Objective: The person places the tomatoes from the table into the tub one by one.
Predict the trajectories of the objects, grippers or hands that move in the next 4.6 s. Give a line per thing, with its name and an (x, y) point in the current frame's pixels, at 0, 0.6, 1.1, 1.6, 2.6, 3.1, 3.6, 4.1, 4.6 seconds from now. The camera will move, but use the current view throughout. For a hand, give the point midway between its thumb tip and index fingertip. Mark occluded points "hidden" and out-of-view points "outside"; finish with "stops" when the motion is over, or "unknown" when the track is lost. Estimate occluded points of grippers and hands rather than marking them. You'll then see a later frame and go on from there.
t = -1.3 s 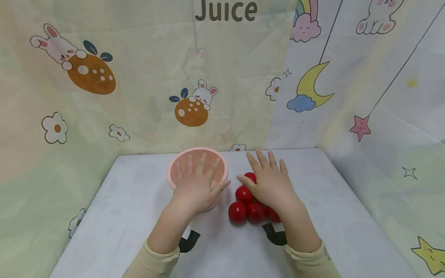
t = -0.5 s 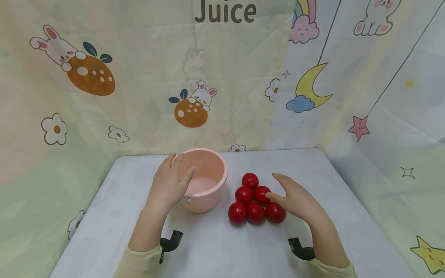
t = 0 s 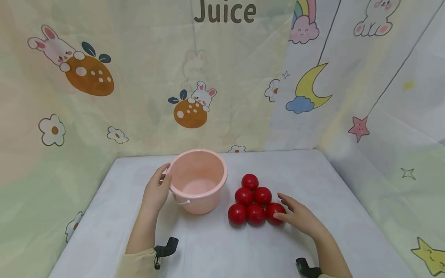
red tomato: (275, 214) (275, 212) (275, 212) (277, 189) (197, 148) (178, 165) (174, 175) (192, 184) (192, 184)
right hand: (277, 205) (275, 211) (276, 211) (279, 189) (203, 147) (184, 164) (179, 174) stops

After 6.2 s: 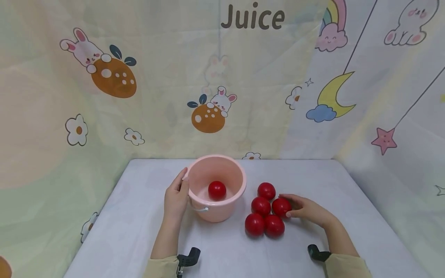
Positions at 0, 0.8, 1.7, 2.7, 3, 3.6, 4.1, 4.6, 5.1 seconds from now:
red tomato: (282, 207) (284, 206) (279, 162) (210, 155) (202, 173) (201, 183) (204, 194) stops
right hand: (284, 206) (286, 206) (283, 160) (212, 153) (203, 171) (201, 182) (201, 179) (202, 174) (238, 147)

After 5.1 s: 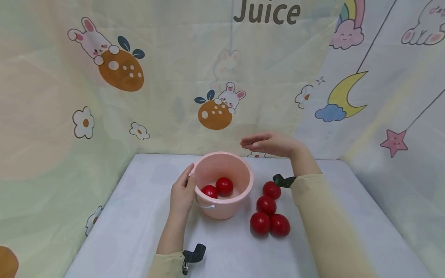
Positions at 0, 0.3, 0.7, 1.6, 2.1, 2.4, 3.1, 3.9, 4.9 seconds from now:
red tomato: (272, 190) (272, 190) (272, 190) (277, 185) (279, 171) (276, 155) (232, 151) (211, 174) (228, 195)
right hand: (247, 146) (269, 166) (270, 184) (274, 183) (277, 167) (274, 152) (227, 148) (207, 171) (207, 171)

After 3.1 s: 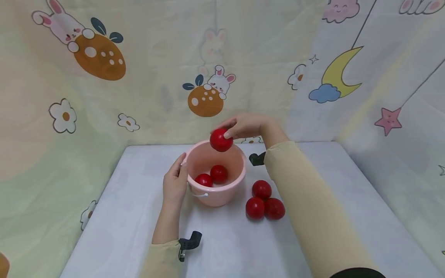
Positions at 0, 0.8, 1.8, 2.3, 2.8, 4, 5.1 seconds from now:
red tomato: (221, 140) (203, 164) (221, 184) stops
right hand: (218, 136) (199, 162) (198, 161) (199, 160) (216, 143) (263, 182) (263, 188)

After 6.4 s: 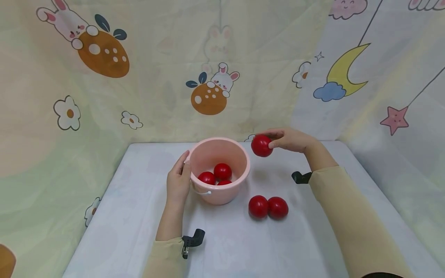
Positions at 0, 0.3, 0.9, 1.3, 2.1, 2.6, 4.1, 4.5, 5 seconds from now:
red tomato: (261, 145) (249, 139) (217, 137) (203, 156) (204, 170) (216, 173) stops
right hand: (263, 142) (249, 135) (214, 133) (201, 154) (199, 168) (199, 168) (268, 162) (278, 198) (280, 206)

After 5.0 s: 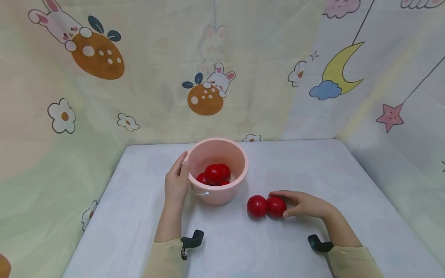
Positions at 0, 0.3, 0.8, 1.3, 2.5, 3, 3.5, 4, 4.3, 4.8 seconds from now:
red tomato: (276, 206) (276, 206) (277, 203) (282, 171) (216, 144) (201, 156) (199, 164) stops
right hand: (278, 205) (277, 205) (280, 201) (286, 168) (219, 141) (202, 155) (199, 162) (199, 158) (207, 147) (243, 140)

